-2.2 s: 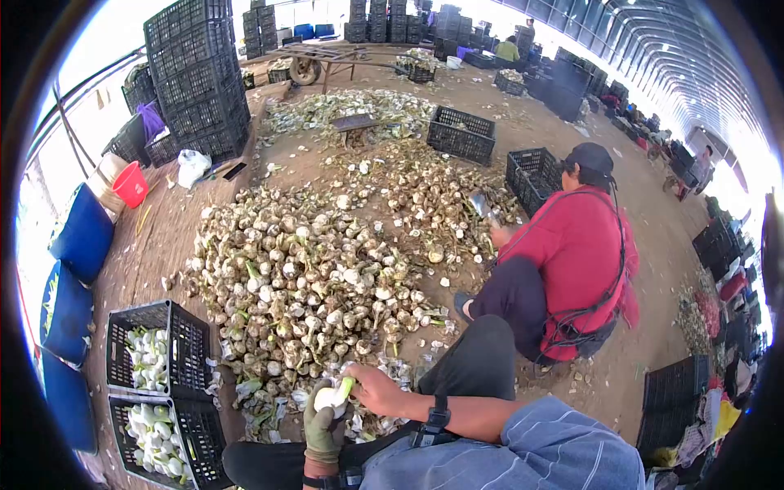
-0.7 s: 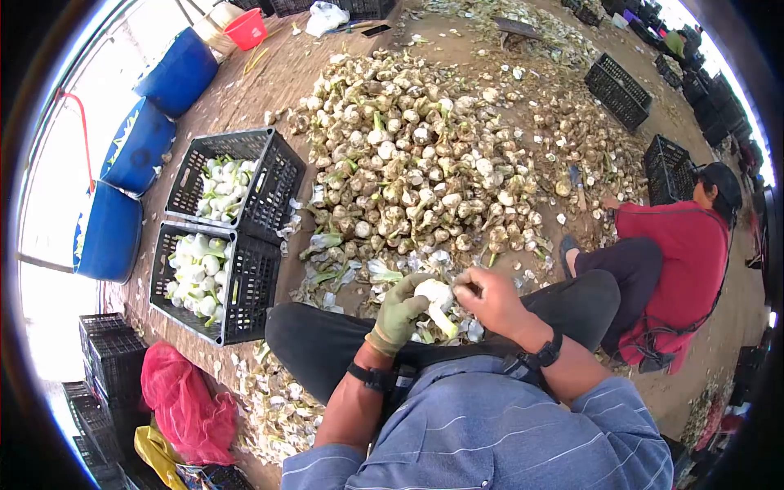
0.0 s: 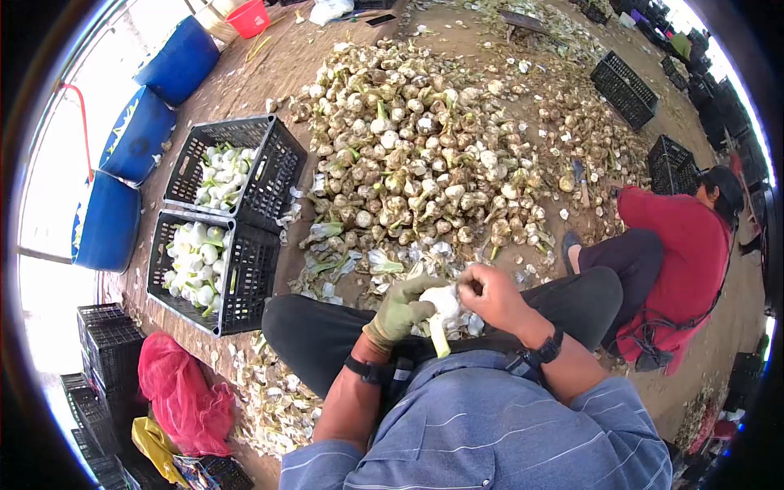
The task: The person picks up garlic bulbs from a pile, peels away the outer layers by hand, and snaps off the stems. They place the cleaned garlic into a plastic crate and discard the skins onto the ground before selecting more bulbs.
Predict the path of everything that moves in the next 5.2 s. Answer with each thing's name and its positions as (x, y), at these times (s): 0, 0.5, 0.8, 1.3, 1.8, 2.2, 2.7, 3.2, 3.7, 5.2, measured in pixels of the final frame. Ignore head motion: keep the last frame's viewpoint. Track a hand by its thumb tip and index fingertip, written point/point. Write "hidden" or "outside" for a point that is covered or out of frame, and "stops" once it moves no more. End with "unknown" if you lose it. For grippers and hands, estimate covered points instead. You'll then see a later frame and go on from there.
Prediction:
garlic bulb: (440, 305) (451, 275) (426, 290) (421, 290) (409, 278) (415, 274) hidden hidden hidden hidden
garlic bulb: hidden hidden hidden hidden hidden hidden hidden hidden (458, 186) (429, 274)
left hand: (428, 311)/(445, 286) (431, 293)/(439, 264) (437, 307)/(431, 270) (413, 276)/(436, 274) (390, 261)/(416, 264) (396, 262)/(417, 267) (172, 274)/(188, 240) (336, 194)/(356, 191) (427, 200)/(410, 186) (418, 261)/(440, 256)
right hand: (460, 290)/(461, 285) (469, 262)/(463, 268) (445, 277)/(441, 283) (446, 292)/(443, 270) (419, 340)/(418, 333) (428, 313)/(439, 310) (447, 274)/(440, 267) (478, 214)/(485, 208) (471, 191)/(477, 183) (447, 282)/(447, 269)

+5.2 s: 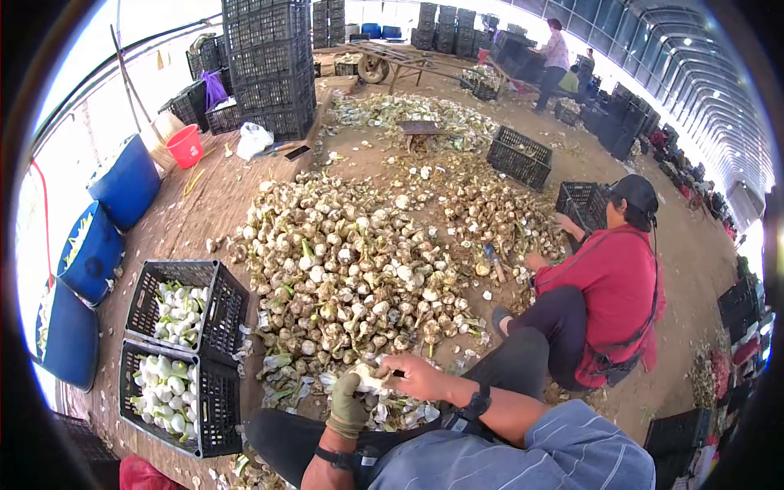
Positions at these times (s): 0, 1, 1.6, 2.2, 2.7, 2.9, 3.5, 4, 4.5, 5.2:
garlic bulb: (366, 380) (381, 382) (385, 390) (385, 385) (385, 387) (388, 380) (387, 387) (380, 378) (319, 334) hidden
left hand: (354, 372)/(372, 365) (382, 385)/(385, 373) (380, 393)/(390, 376) (388, 381)/(394, 383) (387, 381)/(391, 372) (383, 388)/(385, 369) (392, 395)/(386, 371) (384, 387)/(380, 363) (316, 377)/(327, 376) (308, 364)/(313, 362)
right hand: (382, 383)/(379, 373) (404, 387)/(393, 381) (425, 341)/(420, 331) (401, 389)/(401, 380) (399, 379)/(398, 371) (404, 369)/(399, 370) (393, 373)/(394, 372) (403, 378)/(400, 359) (326, 333)/(324, 328) (359, 391)/(354, 371)

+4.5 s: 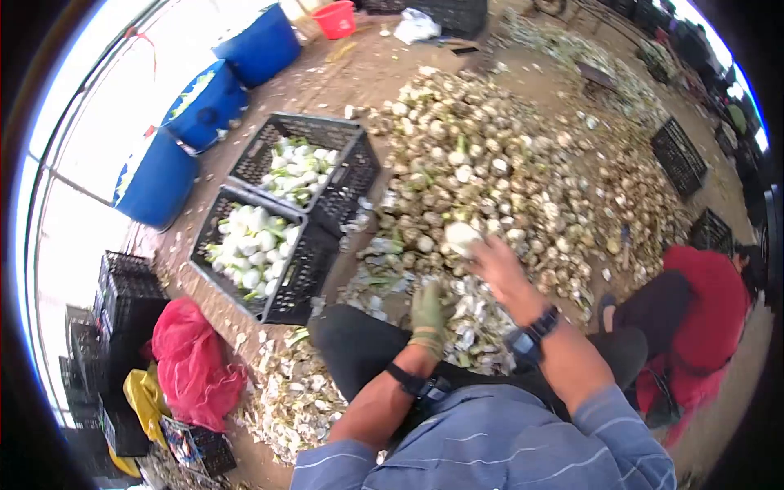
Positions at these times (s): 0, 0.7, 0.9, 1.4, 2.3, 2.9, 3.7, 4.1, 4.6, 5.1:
garlic bulb: hidden hidden hidden (518, 272) (512, 296) (516, 313) (520, 312) (518, 322) (514, 317) (519, 327)
left hand: (434, 281)/(444, 284) (432, 265)/(437, 264) (443, 262)/(448, 262) (460, 266)/(464, 266) (516, 313)/(509, 279) (523, 325)/(520, 296) (514, 322)/(526, 299) (511, 326)/(530, 310) (516, 322)/(522, 308) (518, 328)/(521, 312)
right hand: (473, 240)/(468, 234) (458, 310)/(461, 287) (462, 352)/(464, 333) (518, 270)/(525, 268) (526, 293)/(524, 277) (534, 316)/(535, 303) (534, 316)/(536, 303) (568, 290)/(570, 279) (531, 325)/(536, 319) (542, 307)/(546, 305)

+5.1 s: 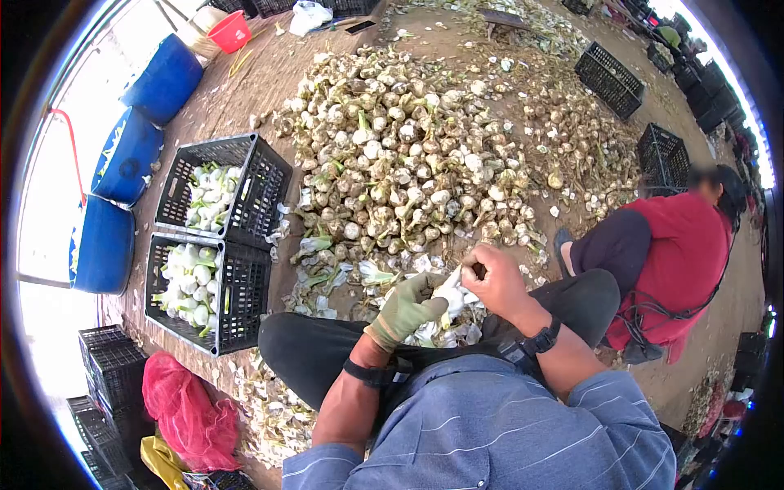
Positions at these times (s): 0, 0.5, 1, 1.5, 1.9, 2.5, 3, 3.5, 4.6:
garlic bulb: (447, 299) (443, 299) (439, 288) (410, 277) (323, 229) hidden hidden hidden hidden
garlic bulb: hidden hidden hidden hidden hidden (444, 203) (424, 224) (436, 275) (429, 279)
left hand: (445, 301)/(448, 282) (450, 308)/(451, 282) (445, 303)/(436, 259) (419, 289)/(397, 254) (353, 273)/(358, 277) (386, 257)/(382, 244) (414, 246)/(402, 232) (444, 291)/(425, 261) (447, 294)/(428, 259)
right hand: (466, 272)/(471, 268) (460, 269)/(457, 268) (464, 281)/(463, 272) (433, 255)/(425, 251) (334, 215)/(323, 218) (440, 213)/(452, 208) (442, 225)/(440, 220) (449, 267)/(447, 270) (444, 275)/(458, 248)

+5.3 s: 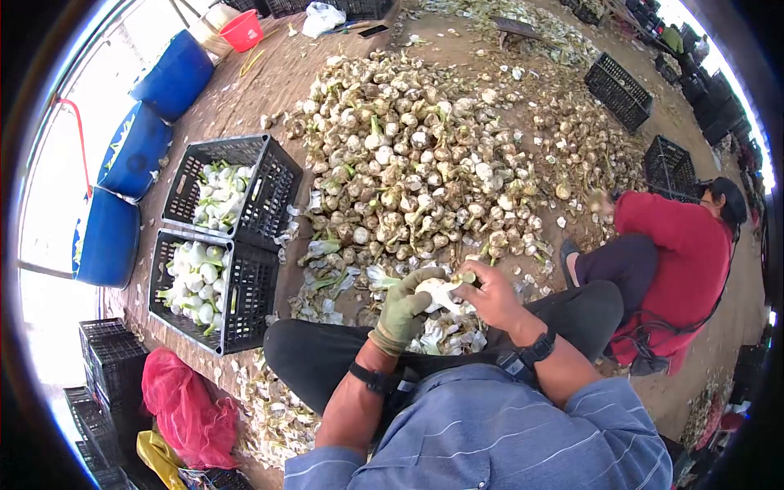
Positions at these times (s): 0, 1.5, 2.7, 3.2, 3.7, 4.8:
garlic bulb: (432, 293) (425, 294) (404, 302) (207, 192) hidden hidden
left hand: (427, 296)/(440, 274) (422, 289)/(430, 274) (397, 301)/(409, 257) (189, 204)/(220, 191) (311, 193)/(327, 184) (456, 272)/(445, 236)
right hand: (453, 288)/(457, 278) (439, 300)/(441, 297) (436, 273)/(435, 273) (476, 279)/(479, 272) (426, 324)/(429, 310) (461, 261)/(459, 243)

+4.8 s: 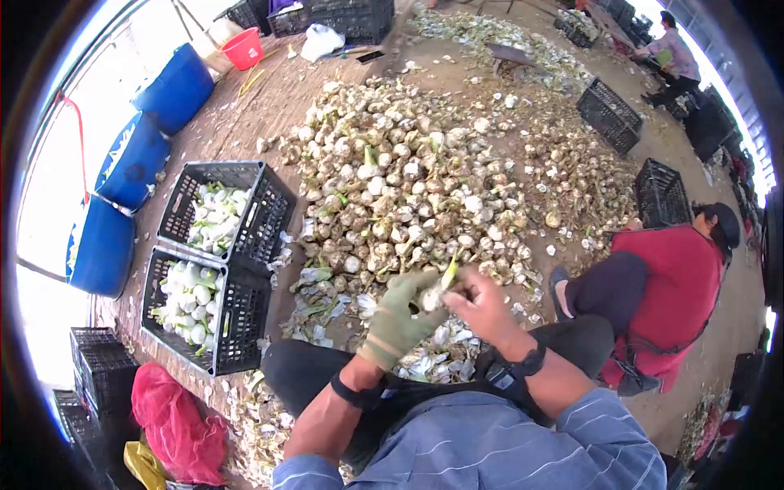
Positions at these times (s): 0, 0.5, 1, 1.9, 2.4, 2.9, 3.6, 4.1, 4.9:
garlic bulb: (432, 296) (439, 325) (429, 326) (430, 325) (420, 329) (430, 333) (425, 324) (429, 330) (424, 326)
left hand: (442, 308)/(432, 274) (446, 339)/(445, 309) (434, 338)/(433, 307) (428, 327)/(437, 306) (412, 338)/(431, 311) (432, 336)/(438, 317) (439, 333)/(427, 296) (437, 340)/(433, 303) (420, 323)/(427, 313)
right hand: (447, 298)/(447, 280) (446, 316)/(439, 310) (454, 320)/(442, 311) (454, 312)/(455, 301) (503, 272)/(499, 267) (447, 339)/(444, 327) (447, 332)/(450, 325) (446, 325)/(448, 316) (438, 329)/(437, 328)

